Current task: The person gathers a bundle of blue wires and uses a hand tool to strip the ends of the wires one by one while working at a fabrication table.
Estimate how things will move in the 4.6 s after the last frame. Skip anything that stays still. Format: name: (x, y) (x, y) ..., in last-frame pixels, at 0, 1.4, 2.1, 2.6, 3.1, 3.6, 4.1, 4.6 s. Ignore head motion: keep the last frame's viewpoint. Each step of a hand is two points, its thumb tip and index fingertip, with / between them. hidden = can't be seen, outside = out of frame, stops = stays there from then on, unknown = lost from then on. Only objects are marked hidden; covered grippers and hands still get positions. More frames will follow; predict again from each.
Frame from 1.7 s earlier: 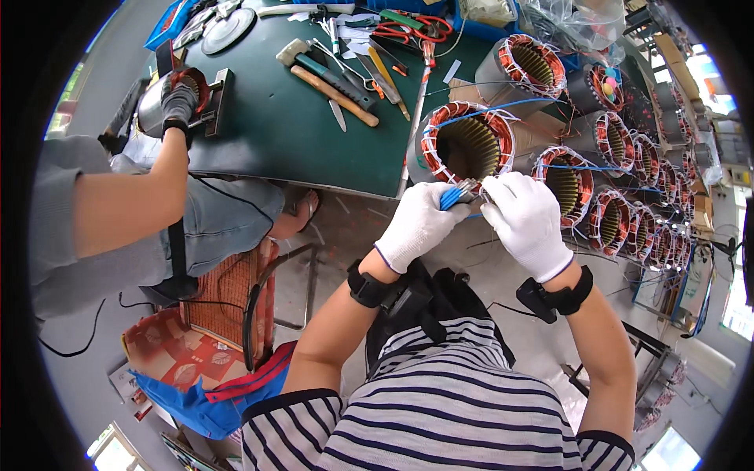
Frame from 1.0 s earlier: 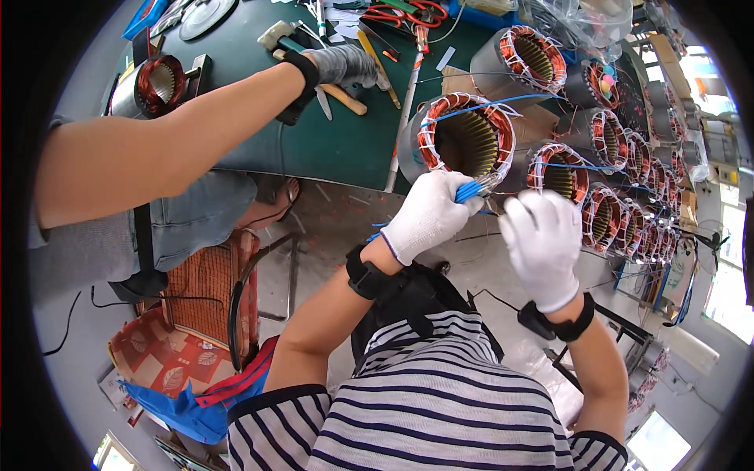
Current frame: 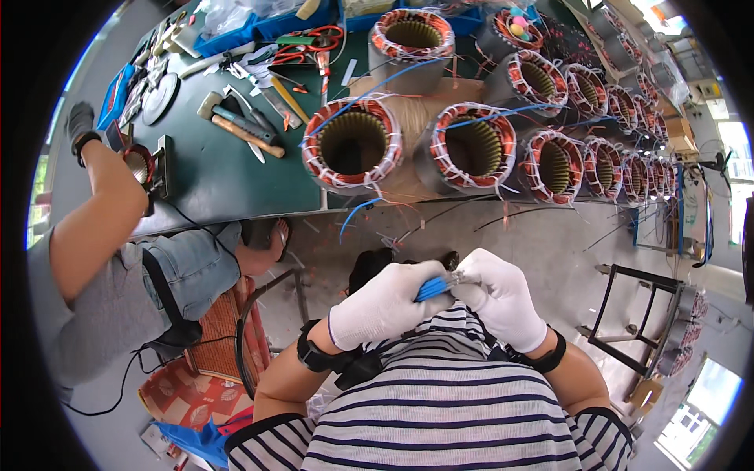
bundle of blue wires: (431, 288) (475, 205) (486, 211) (478, 204) (477, 202) (480, 204) (490, 205) (486, 198)
left hand: (447, 305)/(447, 295) (491, 204)/(486, 201) (488, 211)/(490, 197) (487, 207)/(483, 200) (487, 207)/(485, 202) (489, 206)/(486, 199) stops
right hand: (451, 294)/(445, 285) (512, 201)/(513, 192) (501, 210)/(502, 223) (513, 220)/(514, 236) (514, 207)/(514, 192) (503, 200)/(502, 220) (505, 208)/(509, 218) (508, 203)/(508, 207)

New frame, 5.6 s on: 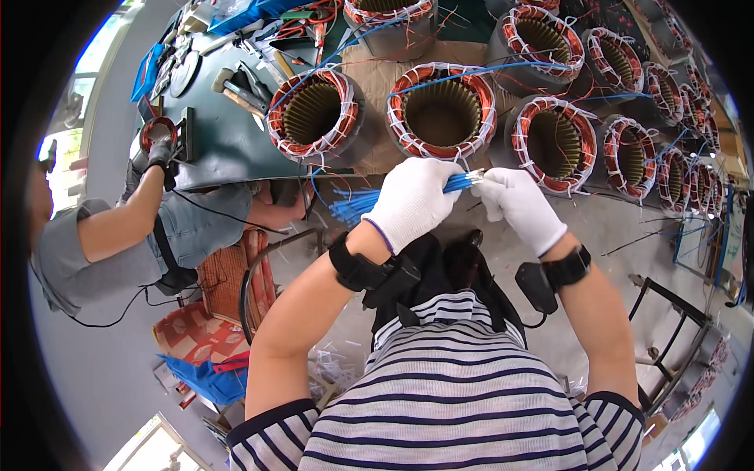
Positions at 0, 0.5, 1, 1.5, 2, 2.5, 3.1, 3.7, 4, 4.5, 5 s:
bundle of blue wires: (454, 183) (451, 163) (423, 213) (425, 219) (431, 207) (419, 214) (376, 253) (496, 308) (429, 310) (416, 233) (419, 203)
single blue wire: hidden (467, 174) (450, 191) (461, 193) (470, 185) (458, 186) (424, 203) (438, 229) (438, 229) (445, 191) (455, 182)
left hand: (456, 186)/(454, 181) (457, 181)/(448, 179) (423, 213)/(433, 189) (425, 216)/(440, 190) (430, 206)/(442, 183) (420, 211)/(432, 186) (379, 236)/(377, 218) (516, 307)/(510, 301) (452, 302)/(458, 295) (414, 229)/(412, 201) (416, 202)/(424, 185)
right hand: (481, 186)/(477, 198) (488, 184)/(492, 183) (475, 193)/(473, 197) (484, 198)/(483, 166) (492, 187)/(494, 187) (501, 198)/(491, 171) (510, 227)/(507, 188) (525, 294)/(524, 287) (485, 190)/(472, 170) (495, 177)/(484, 166) (489, 186)/(491, 185)

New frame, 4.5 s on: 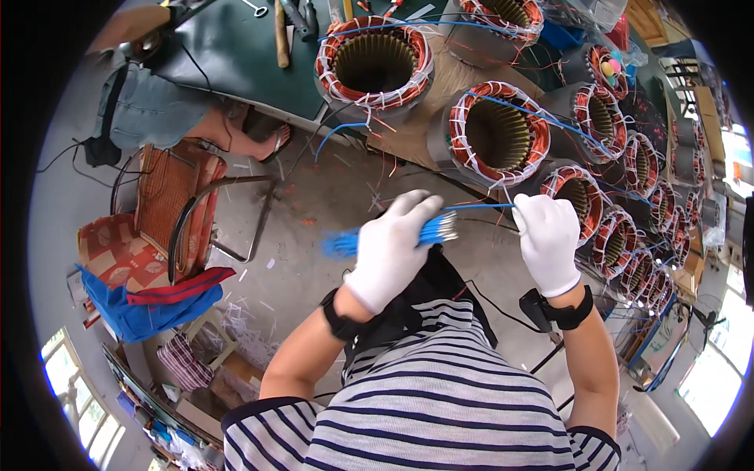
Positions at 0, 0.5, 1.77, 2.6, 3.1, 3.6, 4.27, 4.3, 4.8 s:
bundle of blue wires: (426, 233) (435, 204) (504, 307) (487, 292) (509, 292) (532, 273) (529, 269) (527, 267) (523, 265)
single blue wire: (474, 206) (483, 201) (443, 196) stops
single blue wire: hidden hidden (518, 300) (501, 278) (521, 285) (545, 261) (541, 262) stops
left hand: (425, 228)/(437, 200) (432, 201)/(448, 188) (518, 312)/(514, 307) (505, 290)/(501, 290) (522, 293)/(518, 291) (545, 270)/(545, 262) (541, 270)/(544, 262) (541, 269)/(542, 262) (534, 268)/(536, 265)
right hand: (522, 215)/(520, 202) (513, 220)/(510, 219) (574, 261)/(566, 261) (611, 330)/(607, 320) (568, 263)/(562, 255) (558, 276)/(560, 259) (560, 276)/(565, 274) (564, 276)/(574, 271) (548, 278)/(529, 282)

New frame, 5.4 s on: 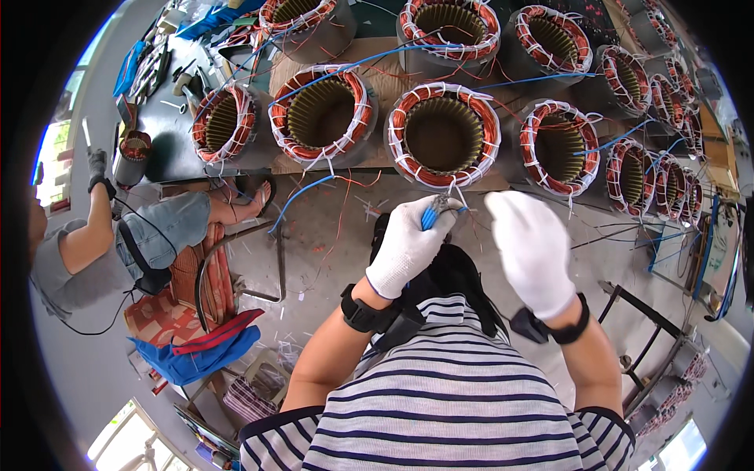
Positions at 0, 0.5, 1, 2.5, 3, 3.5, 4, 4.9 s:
bundle of blue wires: (429, 218) (434, 220) (440, 217) (446, 301) (511, 291) (520, 242) (538, 232) (543, 225)
single blue wire: (461, 211) (463, 210) (467, 209) (423, 225) stops
single blue wire: hidden hidden hidden hidden (539, 286) (546, 233) (567, 220) (564, 217)
left hand: (453, 213)/(462, 212) (451, 216)/(458, 210) (455, 214)/(460, 208) (473, 320)/(470, 316) (529, 292)/(528, 290) (541, 238)/(539, 235) (561, 226)/(561, 213) (556, 226)/(561, 217)
right hand: (501, 228)/(496, 202) (470, 231)/(469, 241) (486, 208)/(474, 223) (471, 307)/(466, 304) (549, 287)/(548, 289) (574, 244)/(570, 227) (584, 219)/(581, 196) (604, 198)/(598, 204)

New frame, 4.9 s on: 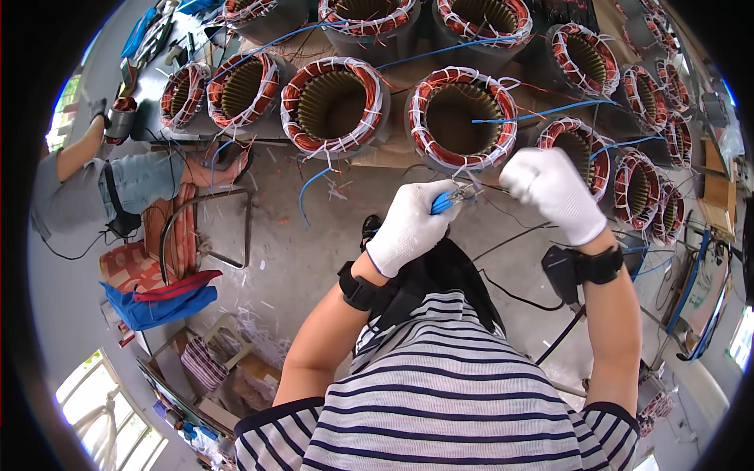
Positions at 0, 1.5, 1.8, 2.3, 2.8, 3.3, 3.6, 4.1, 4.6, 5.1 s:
bundle of blue wires: (441, 204) (440, 205) (445, 204) (440, 200) (443, 199) (443, 193) (447, 197) (444, 198) (427, 284) (485, 290)
single blue wire: (470, 198) (473, 193) (472, 193) (470, 194) (471, 196) (471, 191) (471, 191) (471, 191) (434, 205) (434, 205)
left hand: (456, 206)/(467, 197) (459, 202)/(470, 193) (458, 198)/(467, 186) (455, 199)/(465, 190) (459, 199)/(469, 192) (460, 197)/(468, 192) (458, 201)/(465, 191) (455, 200)/(459, 188) (443, 294)/(441, 292) (509, 304)/(506, 302)
right hand: (516, 176)/(511, 185) (475, 201)/(480, 191) (480, 189)/(476, 210) (483, 209)/(478, 216) (489, 182)/(483, 206) (484, 193)/(484, 205) (494, 192)/(496, 186) (484, 191)/(481, 198) (454, 293)/(452, 272) (524, 302)/(525, 300)

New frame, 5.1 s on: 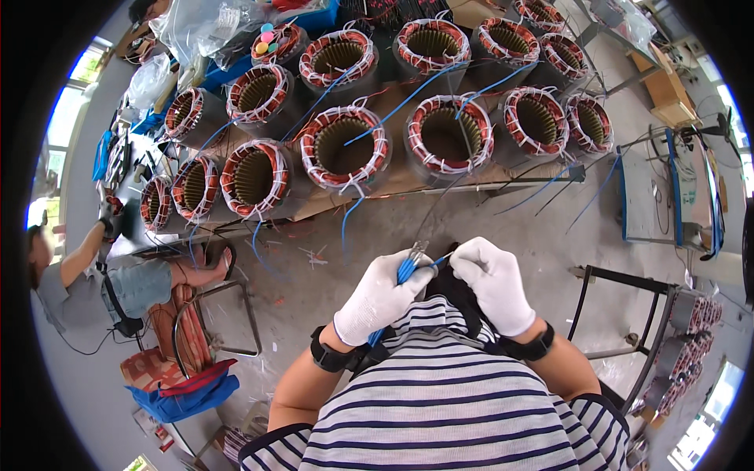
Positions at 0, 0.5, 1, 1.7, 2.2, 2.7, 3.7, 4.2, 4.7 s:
bundle of blue wires: (405, 270) (422, 228) (487, 223) (475, 213) (479, 209) (476, 210) (465, 205) stops
single blue wire: (438, 261) (441, 200) (486, 190) (482, 191) (484, 184) stops
left hand: (432, 273)/(435, 274) (439, 211)/(442, 210) (484, 210)/(480, 190) (478, 203)/(473, 190) (480, 200)/(474, 186) (480, 209)/(475, 188) (473, 197)/(473, 189) stops
right hand: (456, 268)/(456, 266) (489, 179)/(487, 173) (498, 187)/(497, 182) (491, 185)/(486, 169) (494, 182)/(485, 166) (500, 189)/(485, 174) (496, 183)/(493, 179) (491, 180)/(496, 167) (492, 176)/(489, 168)

